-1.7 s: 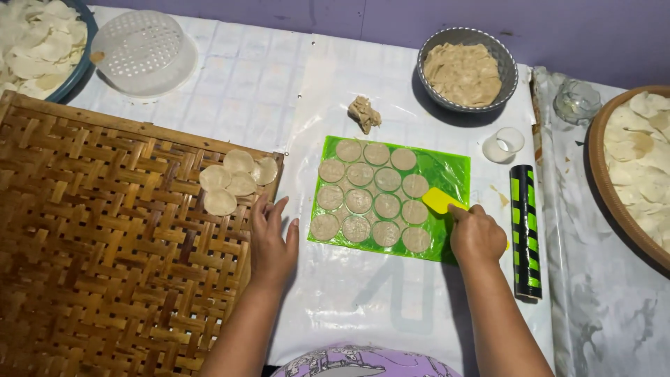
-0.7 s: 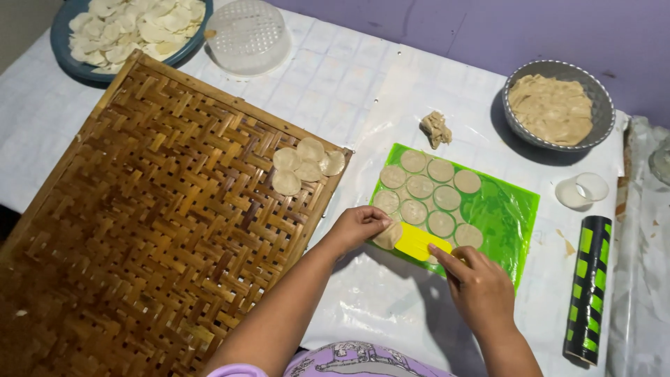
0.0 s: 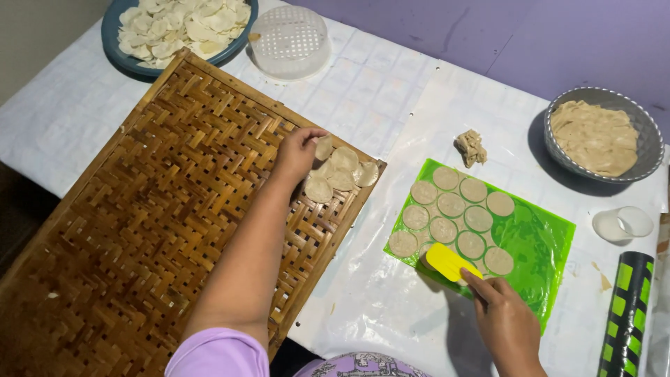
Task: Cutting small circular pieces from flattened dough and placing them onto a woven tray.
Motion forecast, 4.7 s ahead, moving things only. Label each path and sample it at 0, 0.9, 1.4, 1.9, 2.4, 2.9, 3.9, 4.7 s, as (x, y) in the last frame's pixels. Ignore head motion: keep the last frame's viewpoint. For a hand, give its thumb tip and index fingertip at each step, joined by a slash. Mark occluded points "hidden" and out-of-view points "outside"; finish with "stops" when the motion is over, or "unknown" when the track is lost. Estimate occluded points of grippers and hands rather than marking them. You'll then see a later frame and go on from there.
yellow spatula: (450, 263) (465, 265) (505, 256) (516, 221) (517, 210) (512, 202) (444, 255) (546, 269)
round dough piece: (500, 203) (500, 203) (500, 203) (500, 203) (503, 192) (506, 182) (310, 185) (302, 170)
left hand: (314, 143)/(325, 136) (313, 149)/(309, 108) (308, 160)/(315, 113) (388, 229)/(396, 198) (399, 233)/(405, 204) (409, 223)/(421, 216) (303, 184)/(305, 179) (290, 170)/(272, 149)
right hand: (476, 297)/(466, 278) (489, 300)/(482, 280) (520, 289)/(518, 274) (532, 242)/(521, 232) (528, 236)/(524, 221) (527, 231)/(525, 215) (466, 283)/(458, 267) (563, 302)/(561, 290)

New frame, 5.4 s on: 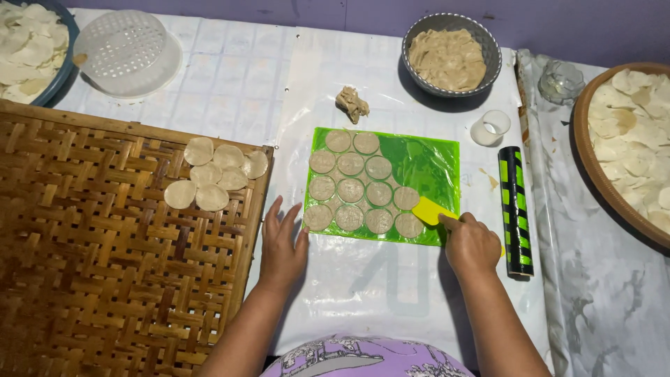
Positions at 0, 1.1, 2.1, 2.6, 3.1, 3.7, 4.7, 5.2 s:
yellow spatula: (431, 213) (368, 236) (422, 223) (440, 242) (435, 229) (383, 248) (388, 241) (416, 222)
round dough piece: (406, 198) (230, 189) (177, 170) stops
round dough piece: (409, 224) (409, 224) (409, 224) (409, 224) (409, 224) (349, 243) (179, 151) (170, 147)
left hand: (306, 231)/(301, 207) (231, 199)/(232, 190) (180, 169)/(153, 154) (309, 232)/(306, 212) (335, 243)/(338, 225) (344, 236)/(346, 231) (174, 147)/(176, 143) (169, 144)/(145, 128)
right hand: (454, 231)/(441, 226) (396, 255)/(385, 243) (447, 246)/(441, 235) (463, 262)/(454, 256) (460, 250)/(446, 239) (416, 268)/(400, 254) (416, 263)/(405, 248) (438, 247)/(433, 235)

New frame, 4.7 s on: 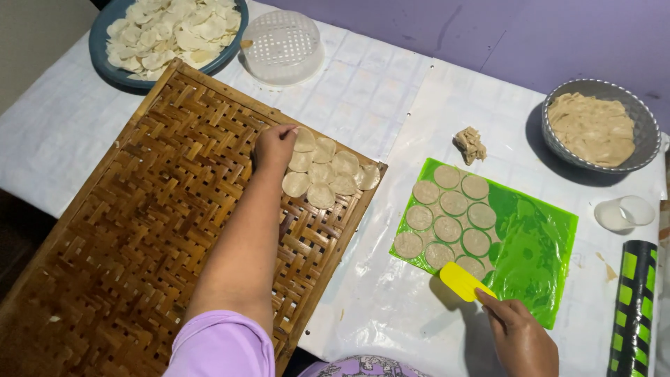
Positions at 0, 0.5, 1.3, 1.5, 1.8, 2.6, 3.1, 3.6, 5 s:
yellow spatula: (464, 283) (503, 275) (511, 256) (502, 241) (509, 221) (504, 156) (476, 160) (507, 240) (504, 235)
small dough scrap: hidden (491, 233) (491, 235) (486, 231) (502, 207) (486, 145) hidden hidden hidden
left hand: (294, 134)/(295, 131) (290, 130)/(275, 110) (402, 265)/(404, 245) (402, 263)/(402, 244) (403, 262)/(403, 243) (402, 262)/(401, 242) (399, 261)/(399, 241) (400, 260)/(398, 242) (401, 233)/(405, 219)
right hand: (491, 317)/(481, 297) (523, 309)/(519, 294) (525, 285)/(521, 272) (516, 267)/(508, 254) (521, 245)/(519, 233) (512, 184)/(521, 162) (493, 176)/(485, 166) (509, 260)/(514, 251) (510, 254)/(511, 244)

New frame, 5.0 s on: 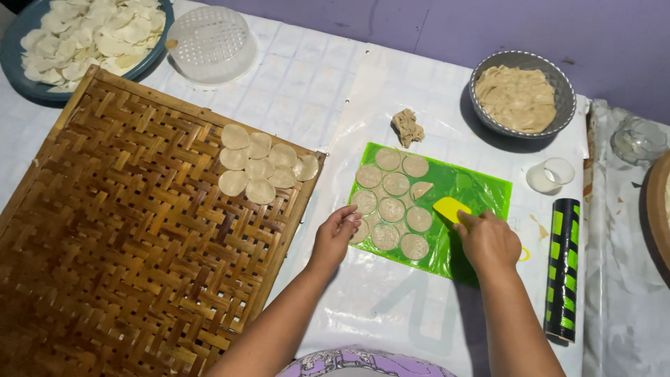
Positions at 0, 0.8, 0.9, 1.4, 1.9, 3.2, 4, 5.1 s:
yellow spatula: (452, 210) (436, 197) (431, 197) (408, 220) (406, 220) (393, 216) (409, 231) (457, 231)
round dough piece: (421, 191) (421, 189) (415, 190) (387, 215) (355, 212) (356, 228) (221, 166) (212, 169)
left hand: (352, 219)/(355, 206) (355, 226)/(360, 214) (354, 220)/(362, 211) (371, 211)/(375, 210) (353, 213)/(358, 210) (345, 220)/(346, 217) (210, 171)/(220, 161) (219, 192)/(186, 153)
right hand: (459, 227)/(459, 218) (440, 217)/(442, 203) (437, 219)/(438, 203) (420, 240)/(415, 224) (417, 244)/(417, 229) (378, 234)/(375, 249) (398, 256)/(390, 250) (443, 252)/(443, 249)

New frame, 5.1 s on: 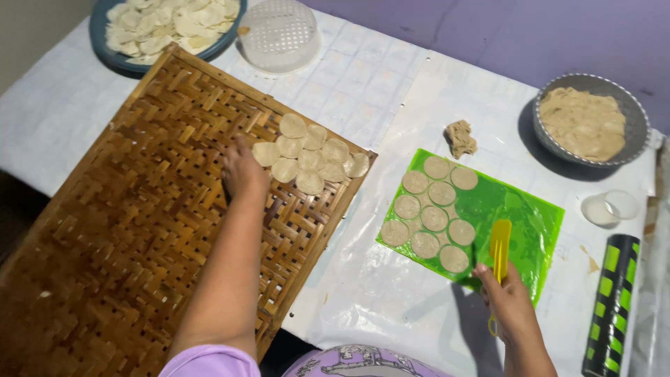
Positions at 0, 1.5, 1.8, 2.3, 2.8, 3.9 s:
yellow spatula: (500, 248) (464, 238) (431, 246) (431, 252) (435, 255) (482, 288)
round dough piece: (462, 232) (447, 224) (412, 228) (302, 162) (277, 135) (271, 130)
left hand: (263, 175)/(238, 134) (398, 221)/(416, 233) (402, 225)/(405, 224) (288, 160)/(291, 157) (270, 129)/(274, 127) (369, 225)/(367, 199)
right hand: (483, 268)/(482, 264) (469, 266)/(471, 246) (441, 275)/(440, 253) (438, 280)/(440, 259) (440, 281)/(444, 261) (484, 308)/(489, 294)

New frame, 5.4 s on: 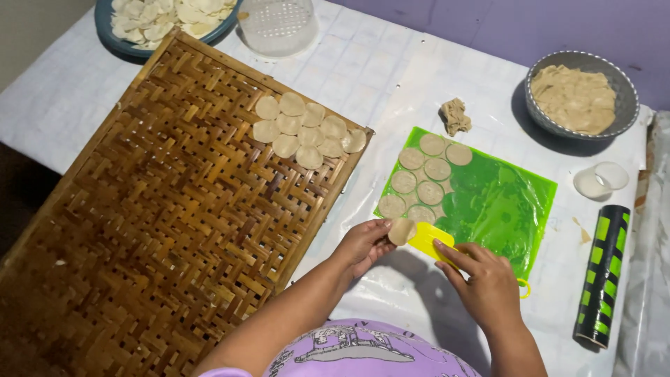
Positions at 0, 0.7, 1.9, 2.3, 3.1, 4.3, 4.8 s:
yellow spatula: (430, 241) (411, 236) (473, 176) (473, 169) (376, 202) (387, 207) (476, 214)
round dough piece: (401, 231) (302, 188) (289, 169) stops
round dough piece: (459, 154) (459, 154) (459, 154) (459, 153) (349, 196) (262, 152) (254, 148)
left hand: (387, 226)/(393, 225) (296, 181)/(297, 180) (287, 163)/(285, 146) (334, 182)/(337, 165) (344, 193)/(340, 184) (248, 151)/(244, 123) (287, 173)/(281, 146)
right hand: (440, 264)/(438, 246) (417, 257)/(419, 241) (474, 189)/(473, 184) (471, 184)/(476, 174) (385, 220)/(380, 205) (393, 226)/(394, 212) (472, 231)/(477, 220)

